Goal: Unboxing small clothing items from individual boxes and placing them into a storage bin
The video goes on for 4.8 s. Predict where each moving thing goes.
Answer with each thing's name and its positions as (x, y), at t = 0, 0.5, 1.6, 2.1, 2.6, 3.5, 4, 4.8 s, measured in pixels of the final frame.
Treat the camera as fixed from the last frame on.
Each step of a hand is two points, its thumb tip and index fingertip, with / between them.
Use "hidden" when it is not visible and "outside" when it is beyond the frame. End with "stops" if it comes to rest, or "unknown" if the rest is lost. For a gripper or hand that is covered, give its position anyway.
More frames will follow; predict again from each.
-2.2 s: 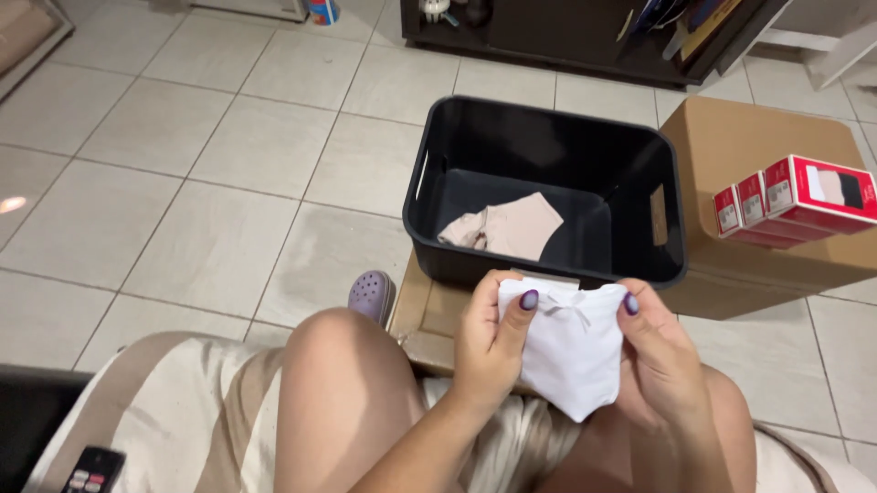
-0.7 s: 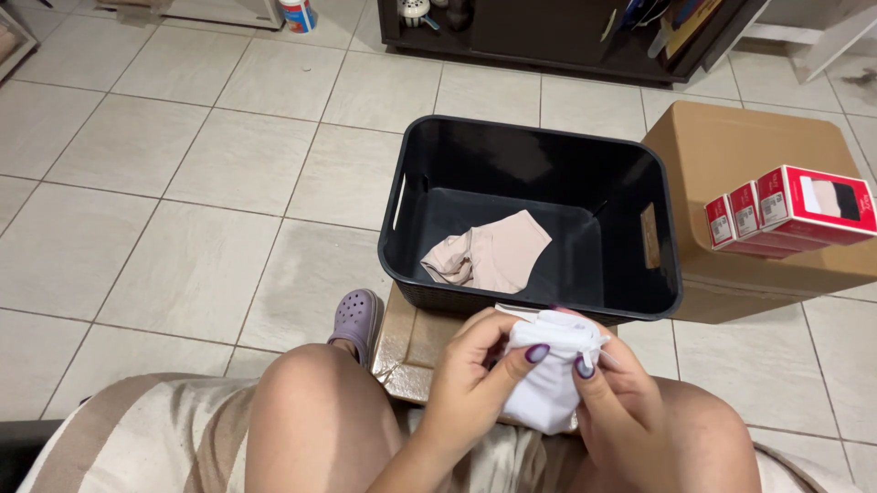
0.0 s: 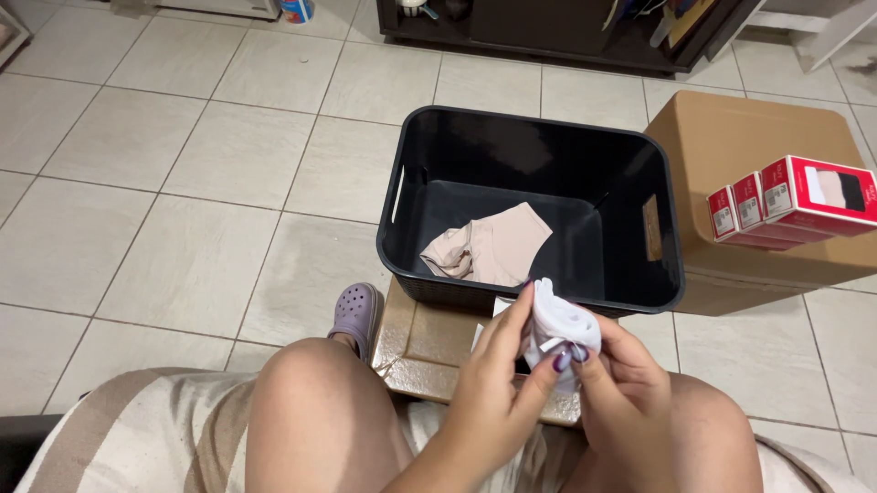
white underwear: (559, 340) (549, 367) (527, 358) (518, 340) (537, 346) (535, 342) (534, 345) (529, 351)
left hand: (555, 359)/(531, 288) (562, 375)/(553, 331) (515, 335)/(519, 316) (520, 338)/(517, 310) (536, 345)/(540, 310) (501, 365)/(528, 335) (494, 355)/(517, 341) (498, 353)/(509, 360)
right hand: (578, 351)/(573, 310) (568, 358)/(561, 350) (574, 372)/(569, 372) (566, 357)/(551, 334) (572, 371)/(582, 348) (572, 343)/(576, 329) (570, 354)/(571, 340) (551, 359)/(553, 351)

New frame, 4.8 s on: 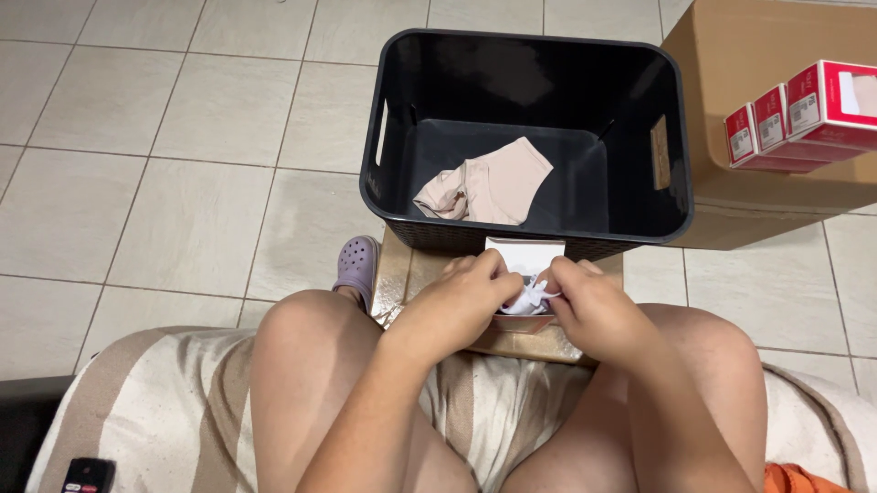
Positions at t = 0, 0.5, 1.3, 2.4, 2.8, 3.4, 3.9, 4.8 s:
small open red and white box: (523, 300) (523, 300) (512, 301) (506, 297) (507, 297) (510, 297) stops
left hand: (493, 300)/(504, 307) (490, 293)/(505, 292) (501, 328)/(501, 304) (505, 306)/(506, 305) (494, 303)/(493, 309) stops
right hand: (550, 302)/(553, 294) (545, 309)/(548, 305) (532, 337)/(541, 316) (552, 330)/(540, 308) (532, 328)/(530, 311) (543, 333)/(539, 316) (542, 343)/(530, 314) (543, 345)/(543, 317)

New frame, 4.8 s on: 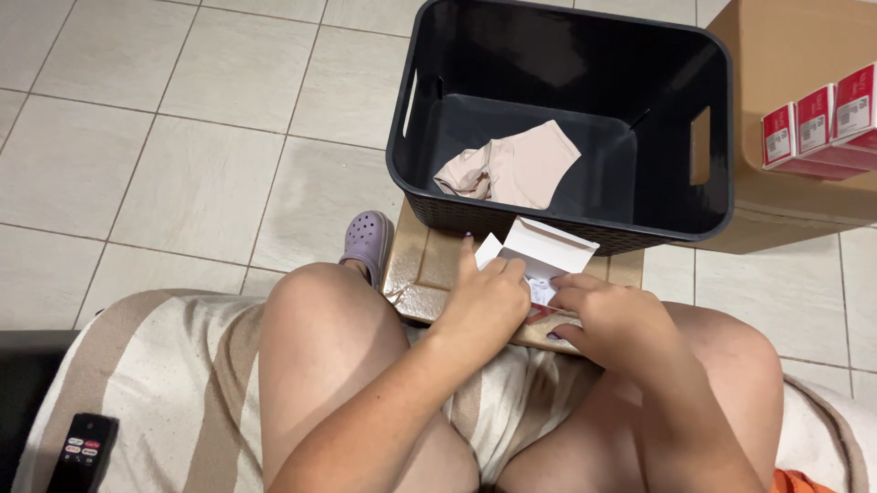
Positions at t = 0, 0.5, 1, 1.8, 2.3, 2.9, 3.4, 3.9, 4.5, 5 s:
white underwear: (540, 290) (540, 291) (521, 292) stops
beige underwear: (510, 168) (510, 168) (503, 173) (554, 78) outside outside hidden outside outside (670, 469)
left hand: (512, 289)/(516, 291) (505, 306)/(511, 301) (391, 177)/(396, 216) (361, 153)/(372, 187) unknown
right hand: (560, 337)/(562, 308) (570, 335)/(552, 299) (556, 166)/(549, 157) outside outside unknown

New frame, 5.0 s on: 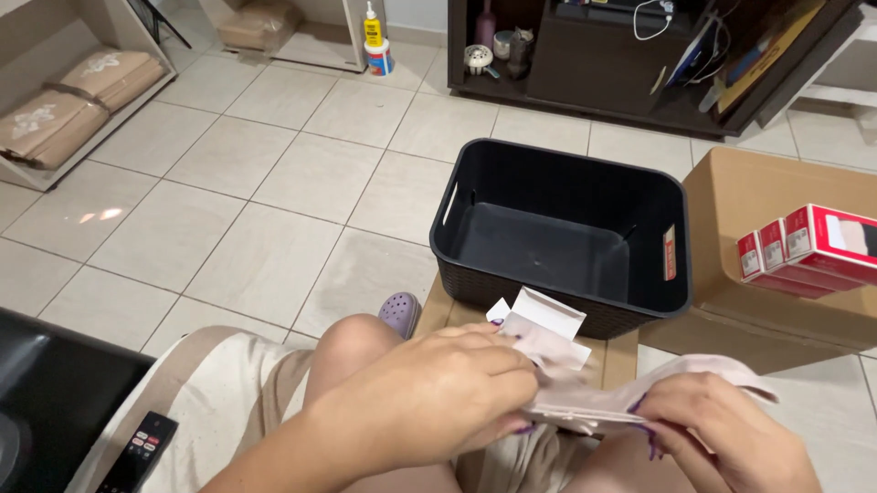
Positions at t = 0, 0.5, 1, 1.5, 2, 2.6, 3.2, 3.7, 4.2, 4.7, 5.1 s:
beige underwear: (596, 397) (590, 423) (589, 404) (589, 425) (601, 421) (598, 396) (607, 383) (602, 396) (600, 386) (574, 414) (583, 389)
left hand: (517, 422)/(507, 403) (492, 406)/(501, 402) (534, 485)/(513, 468) (543, 466)/(519, 465) (535, 414)/(552, 402) (567, 407)/(560, 394) (580, 375)/(564, 351) (569, 389)/(601, 346) (581, 369)/(587, 338) (519, 349)/(540, 352) (532, 370)/(574, 338)
right hand: (651, 424)/(640, 410) (662, 434)/(651, 429) (591, 473)/(583, 403) (594, 464)/(595, 424) (613, 488)/(659, 481) (614, 425)/(623, 411) (625, 392)/(616, 368) (622, 393)/(611, 366) (610, 387)/(628, 369) (632, 449)/(645, 416) (606, 417)/(619, 396)

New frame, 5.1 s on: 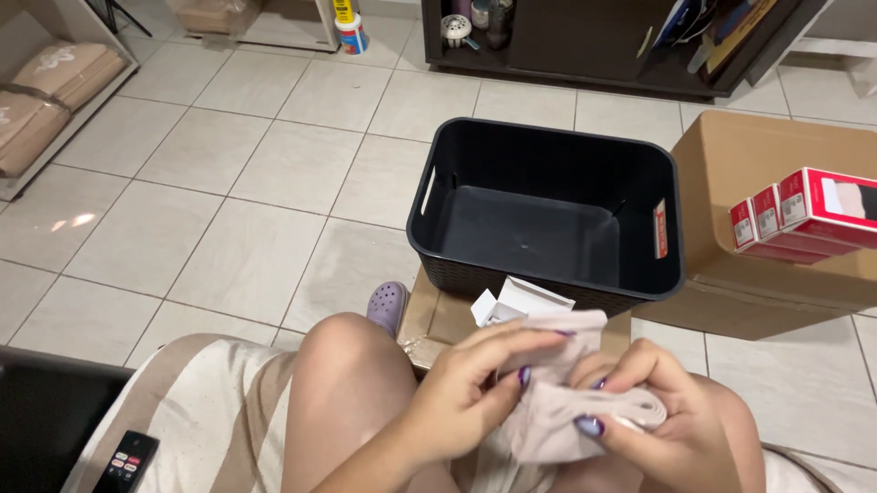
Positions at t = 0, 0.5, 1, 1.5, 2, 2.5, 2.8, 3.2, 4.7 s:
beige underwear: (569, 394) (572, 387) (570, 392) (543, 357) (538, 358) (537, 375) (531, 383) (536, 369) (539, 368)
left hand: (514, 375)/(556, 341) (555, 425)/(553, 352) (543, 388)/(529, 355) (487, 326)/(509, 317) (499, 323)/(509, 311) (523, 381)/(526, 332) (531, 400)/(527, 317) (505, 371)/(510, 334) (499, 379)/(521, 349)
right hand: (594, 423)/(607, 399) (589, 395)/(607, 377) (586, 381)/(600, 343) (596, 329)/(604, 336) (569, 330)/(578, 333) (548, 345)/(549, 343) (535, 378)/(537, 371) (555, 369)/(554, 336) (533, 412)/(558, 366)

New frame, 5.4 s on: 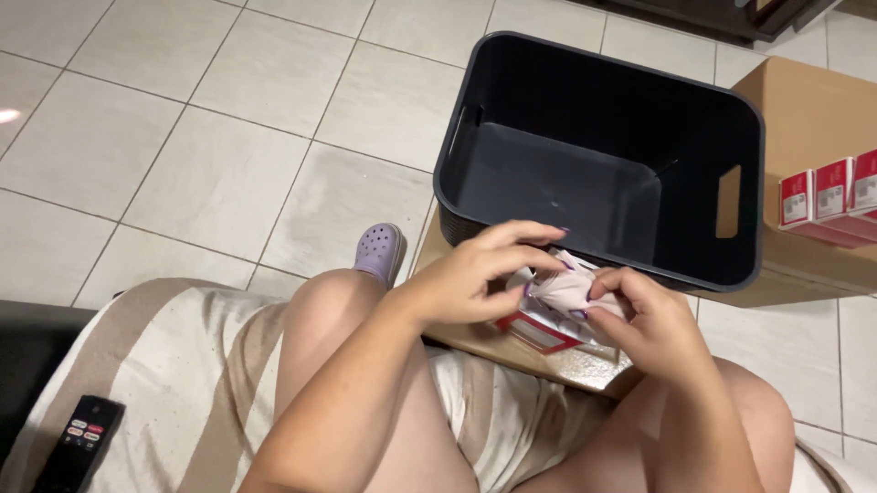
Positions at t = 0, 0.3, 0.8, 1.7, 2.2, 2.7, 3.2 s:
beige underwear: (569, 289) (562, 289) (559, 310) (562, 313) stops
small open red and white box: (547, 315) (547, 309) (565, 304) (577, 305) stops
left hand: (525, 294)/(557, 270) (524, 299)/(546, 283) (527, 308)/(543, 295) (527, 301)/(531, 296) (525, 298)/(534, 299) (523, 313)/(530, 313) (522, 312)/(528, 316)
right hand: (589, 316)/(592, 296) (578, 316)/(578, 294) (583, 321)/(569, 302) (606, 330)/(600, 320) (593, 334)/(598, 325) (593, 343)/(590, 333) (584, 347)/(589, 320)

